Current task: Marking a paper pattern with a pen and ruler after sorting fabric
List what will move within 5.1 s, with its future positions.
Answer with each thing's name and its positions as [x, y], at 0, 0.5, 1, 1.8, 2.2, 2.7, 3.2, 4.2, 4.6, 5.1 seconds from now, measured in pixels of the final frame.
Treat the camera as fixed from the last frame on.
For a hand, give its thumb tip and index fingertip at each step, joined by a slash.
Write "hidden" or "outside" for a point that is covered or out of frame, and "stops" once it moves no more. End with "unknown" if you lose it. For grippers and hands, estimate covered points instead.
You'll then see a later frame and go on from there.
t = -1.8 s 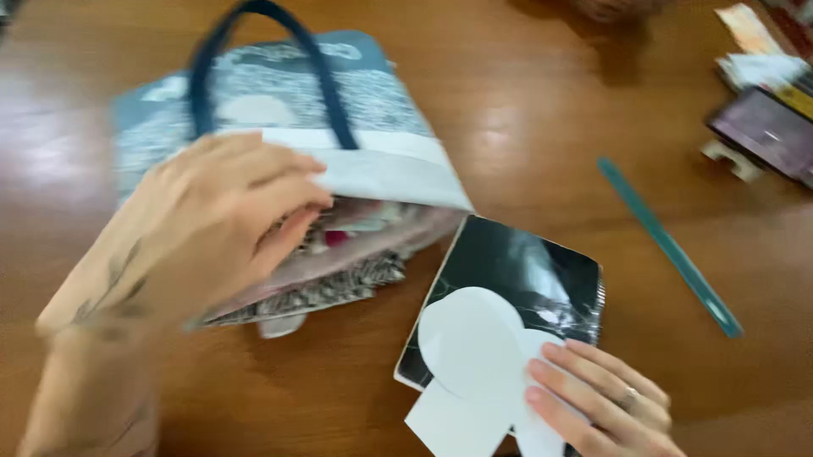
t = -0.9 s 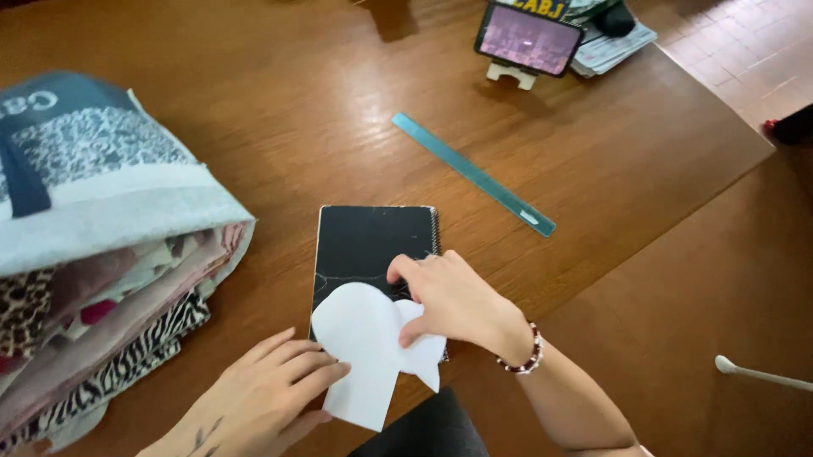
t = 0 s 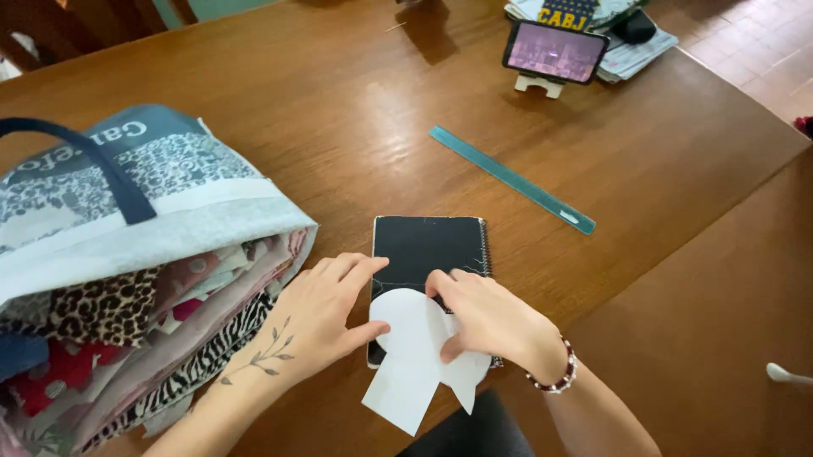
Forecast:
black spiral notebook: [432, 282] [425, 286] [424, 289] [442, 293] [454, 270] [460, 268] stops
bunch of white paper pattern cutouts: [419, 353] [380, 327] [293, 230] [277, 225] [402, 287] [396, 294] [396, 310] [414, 290] stops
left hand: [385, 329]/[384, 264] [369, 309]/[384, 276] [265, 246]/[263, 203] [242, 236]/[230, 183] [372, 294]/[369, 237] [357, 311]/[368, 257] [353, 279]/[382, 272] [384, 234]/[387, 191] [370, 333]/[360, 309] [385, 354]/[363, 315]
right hand: [446, 363]/[437, 305] [398, 324]/[397, 275] [383, 362]/[380, 308] [560, 299]/[584, 297] [573, 277]/[579, 255] [572, 268]/[586, 251] [573, 266]/[587, 249] [571, 271]/[583, 249] [567, 272]/[577, 253] [563, 272]/[579, 253]

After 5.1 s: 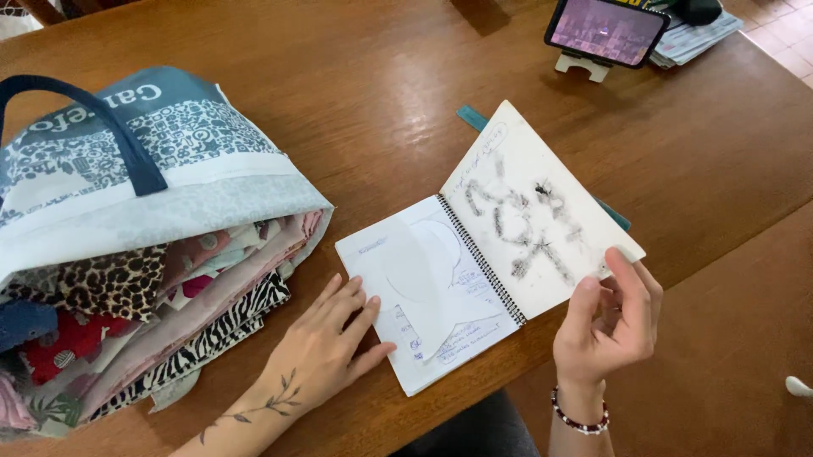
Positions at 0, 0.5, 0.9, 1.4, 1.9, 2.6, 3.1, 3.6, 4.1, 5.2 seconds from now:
blue and white Carrefour tote bag: [142, 182] [142, 182] [142, 182] [142, 182] [142, 182] [142, 182] [142, 182] [142, 182] [108, 169] [134, 157]
black spiral notebook: [483, 261] [486, 261] [486, 261] [471, 264] [425, 290] [474, 257] [701, 158] [546, 217] stops
left hand: [396, 345]/[375, 304] [400, 346]/[381, 295] [407, 359]/[386, 305] [404, 355]/[383, 305] [392, 343]/[376, 307] [393, 348]/[382, 326] [395, 342]/[391, 322] [329, 344]/[335, 309] outside/[8, 209] outside/[27, 205]
right hand: [596, 276]/[616, 257] [591, 282]/[609, 266] [584, 284]/[635, 267] [552, 325]/[616, 283] [509, 275]/[518, 254] [547, 269]/[554, 259] [731, 184]/[735, 168] [593, 174]/[626, 136] [184, 289]/[136, 219] [160, 187]/[184, 180]

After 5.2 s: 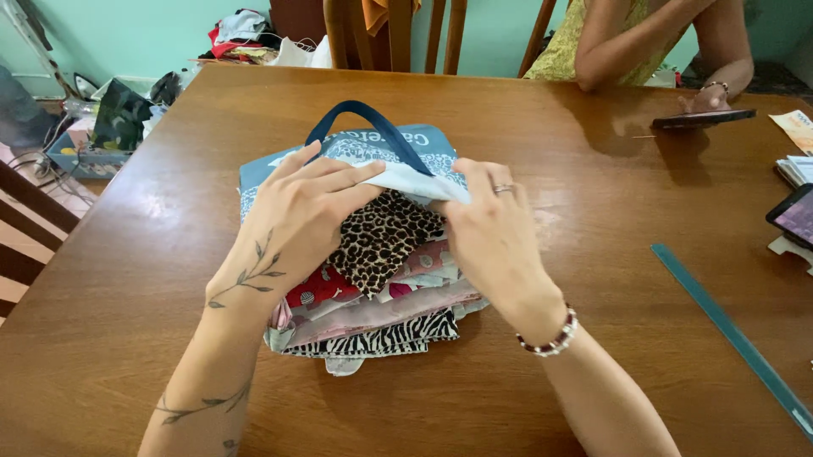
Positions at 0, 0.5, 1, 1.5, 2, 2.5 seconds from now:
blue and white Carrefour tote bag: [356, 171] [355, 181] [361, 202] stops
white paper cutouts with blue writing: hidden hidden hidden [531, 408] [643, 412] outside
left hand: [325, 208]/[380, 190] [372, 218]/[399, 207] [460, 336]/[478, 265] [529, 402]/[531, 424] [644, 404]/[645, 412] [805, 348]/[806, 337]
right hand: [442, 210]/[451, 211] [442, 187]/[440, 173] [581, 295]/[568, 293] [812, 373]/outside outside outside

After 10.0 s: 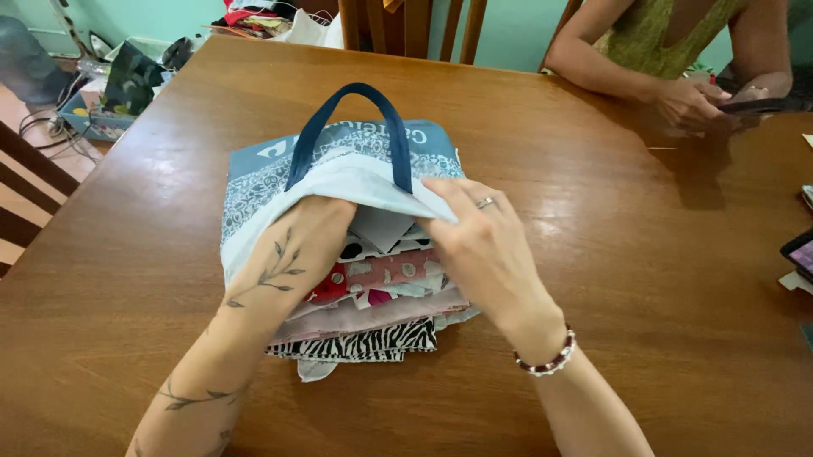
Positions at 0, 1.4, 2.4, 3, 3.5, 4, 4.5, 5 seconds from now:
blue and white Carrefour tote bag: [346, 184] [351, 192] [325, 194] [330, 193] [342, 203] [348, 216] stops
stack of white rectangular sheets: [381, 228] [534, 290] [606, 357] stops
leopard print zipper pouch: hidden hidden hidden [425, 373] [508, 399] [531, 413] stops
left hand: [365, 227]/[383, 224] [330, 217]/[344, 198] [307, 217]/[322, 235] [325, 214]/[335, 230] [332, 285]/[379, 248] [358, 283]/[369, 287] [368, 285]/[376, 235] [399, 322]/[402, 265]
right hand: [427, 221]/[423, 224] [619, 222]/[624, 204] [364, 238]/[378, 221] [472, 434]/[465, 422] [505, 445]/[495, 397] [409, 368]/[416, 357] [427, 372]/[436, 362] [439, 321]/[433, 285]

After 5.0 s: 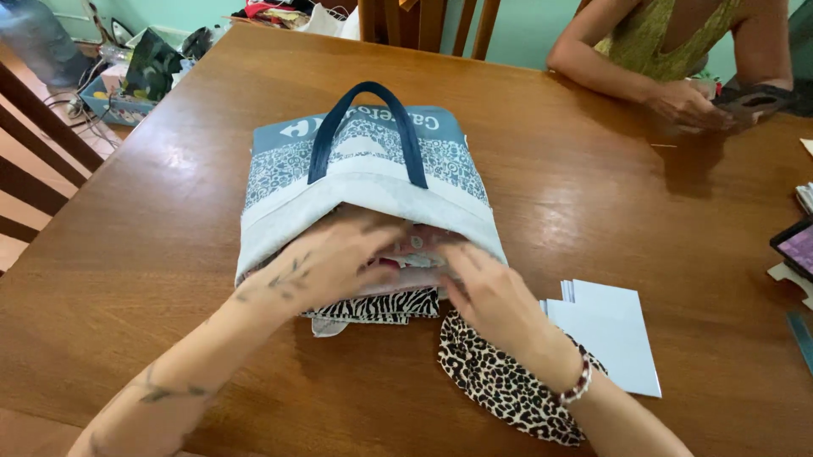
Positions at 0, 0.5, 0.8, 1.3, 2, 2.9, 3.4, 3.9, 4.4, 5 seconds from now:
blue and white Carrefour tote bag: [366, 188] [366, 188] [361, 181] [352, 138] [328, 147] [317, 124] [296, 72] [328, 67] [370, 57] [358, 66]
pile of patterned fabrics: [387, 269] [366, 261] [366, 261] [360, 258] [351, 253] [327, 228] stops
left hand: [406, 275]/[410, 230] [294, 279]/[260, 182] [244, 132]/[272, 161] [246, 64]/[241, 60] [130, 56]/[151, 52] [73, 6]/[97, 22] outside/[15, 2] outside [278, 76]/[257, 57] [230, 72]/[275, 95]
right hand: [442, 281]/[438, 248] [494, 244]/[503, 213] [490, 149]/[466, 182] [426, 100]/[465, 81] [524, 54]/[503, 24] [535, 72]/[531, 71] outside [446, 134]/[454, 73] [445, 76]/[469, 36] outside/[462, 12]

